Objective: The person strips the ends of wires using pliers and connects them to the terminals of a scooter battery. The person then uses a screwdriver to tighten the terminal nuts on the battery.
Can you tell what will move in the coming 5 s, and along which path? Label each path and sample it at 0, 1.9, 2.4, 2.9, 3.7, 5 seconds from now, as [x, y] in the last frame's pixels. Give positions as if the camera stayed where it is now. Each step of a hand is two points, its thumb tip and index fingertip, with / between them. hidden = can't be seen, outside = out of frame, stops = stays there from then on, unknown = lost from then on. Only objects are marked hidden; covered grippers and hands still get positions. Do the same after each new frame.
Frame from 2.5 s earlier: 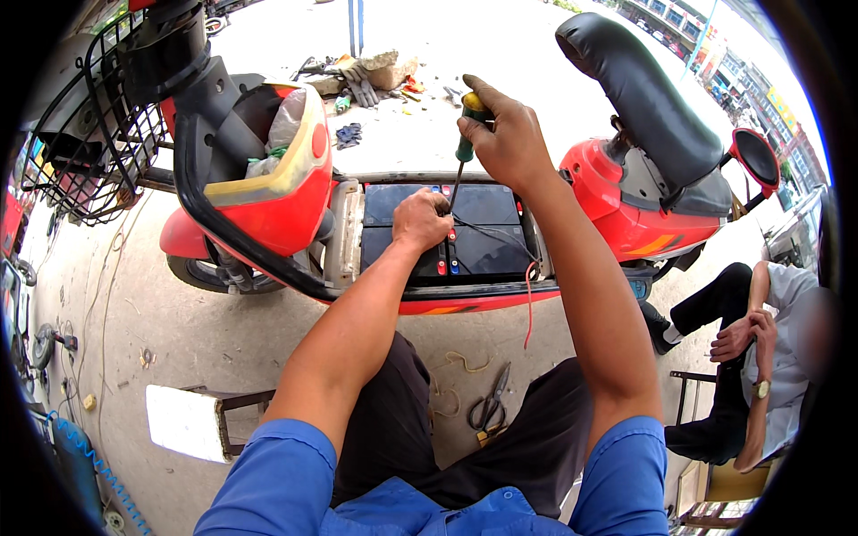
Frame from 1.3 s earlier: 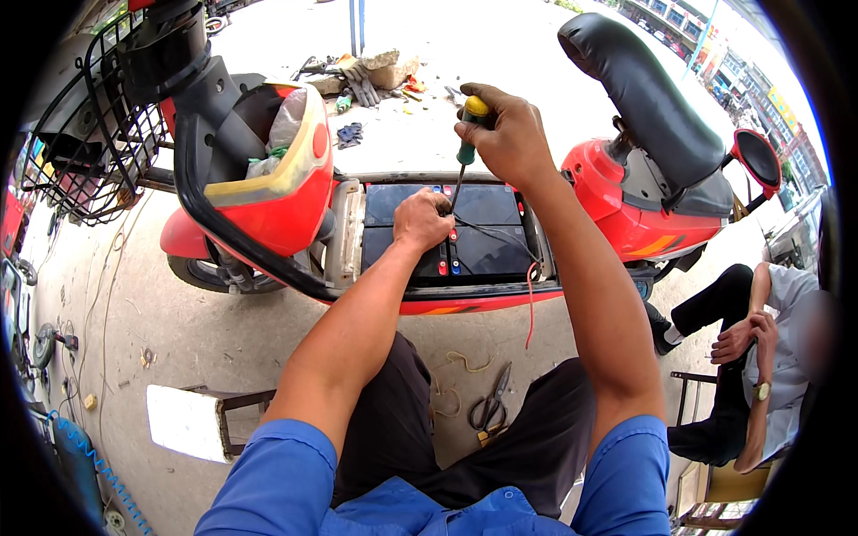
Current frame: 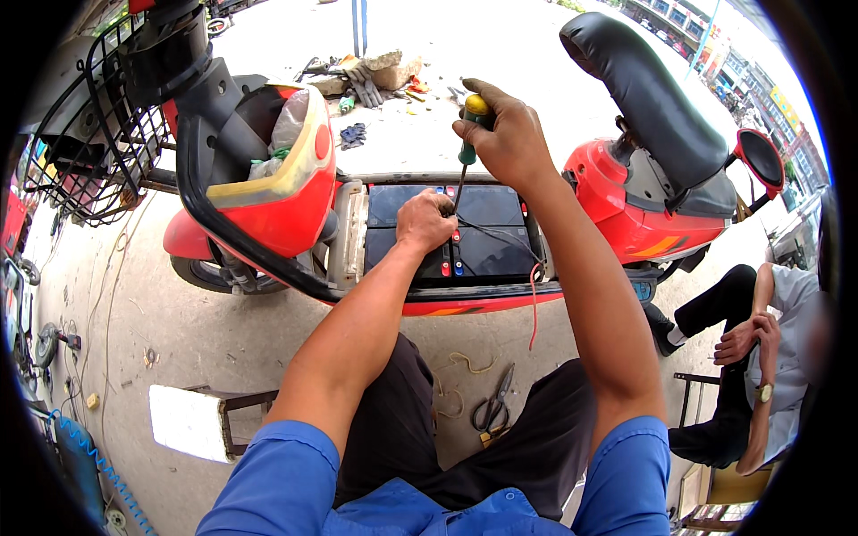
right hand: [460, 123]/[469, 93] [457, 126]/[472, 95] [457, 126]/[467, 94] [455, 127]/[473, 95] [444, 92]/[448, 111] [453, 96]/[456, 109]

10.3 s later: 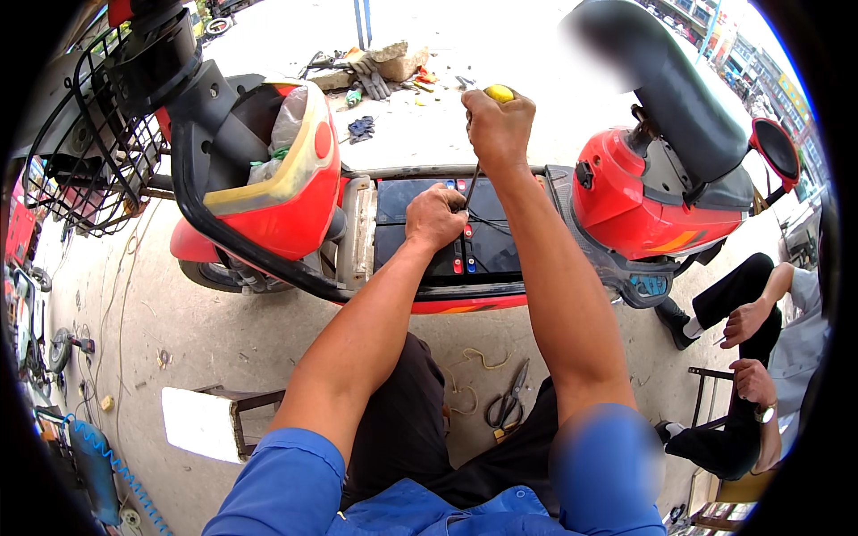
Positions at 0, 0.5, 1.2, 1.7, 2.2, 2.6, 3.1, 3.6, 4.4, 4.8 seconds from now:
green and yellow screwdriver: [481, 150] [484, 149] [634, 295] [644, 310] [650, 312] [666, 321] [657, 342] [577, 385] [588, 446] [600, 448]
left hand: [462, 214]/[462, 204] [463, 212]/[464, 204] [455, 209]/[454, 199] [443, 206]/[444, 198] [437, 198]/[437, 190] [479, 211]/[476, 200] [541, 252]/[543, 237] [566, 314]/[565, 295] [512, 348]/[514, 309] [254, 393]/[249, 374]
right hand: [468, 94]/[472, 106] [467, 96]/[473, 109] [642, 236]/[644, 251] [649, 259]/[649, 275] [651, 262]/[651, 275] [682, 263]/[679, 274] [657, 295]/[659, 307] [556, 399]/[559, 388] [567, 469]/[576, 450] [580, 457]/[591, 442]

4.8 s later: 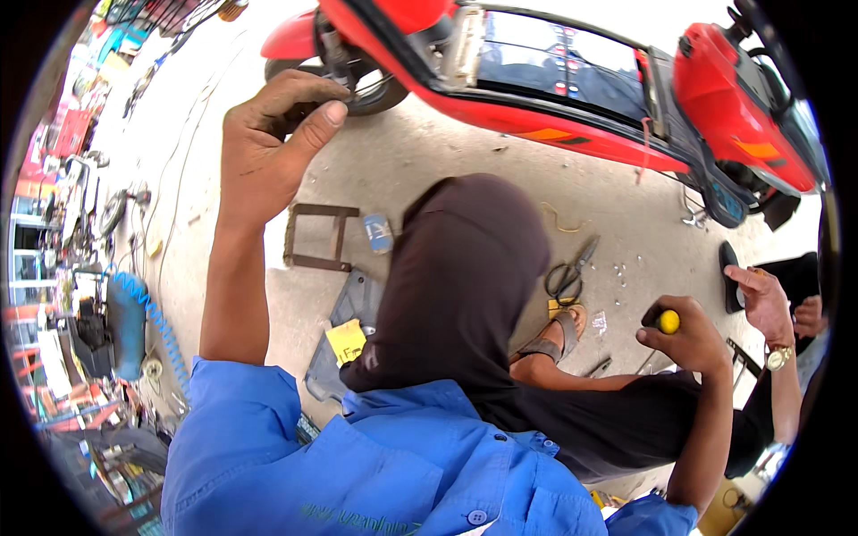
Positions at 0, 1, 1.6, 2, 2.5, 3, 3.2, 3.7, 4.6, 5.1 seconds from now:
green and yellow screwdriver: [661, 335] [639, 342] [631, 340] [634, 342] [638, 349] [638, 355] [642, 358] [643, 353] [633, 362] [625, 367]
small flat grey-blue pad: [378, 232] [387, 232] [431, 177] [597, 71] [639, 81] hidden hidden hidden [643, 51] [636, 37]
left hand: [339, 112]/[338, 97] [392, 239]/[379, 232] [438, 188]/[431, 166] [578, 77]/[605, 60] [627, 75]/[643, 81] [619, 81]/[642, 90] [624, 77]/[644, 86] [624, 78]/[638, 86] [623, 34]/[643, 42] [611, 18]/[631, 22]
right hand: [641, 336]/[653, 326] [627, 349]/[642, 332] [624, 347]/[643, 329] [613, 358]/[631, 335] [619, 369]/[634, 343] [617, 373]/[633, 343] [621, 377]/[636, 349] [621, 372]/[638, 345] [618, 379]/[630, 351] [613, 385]/[629, 356]

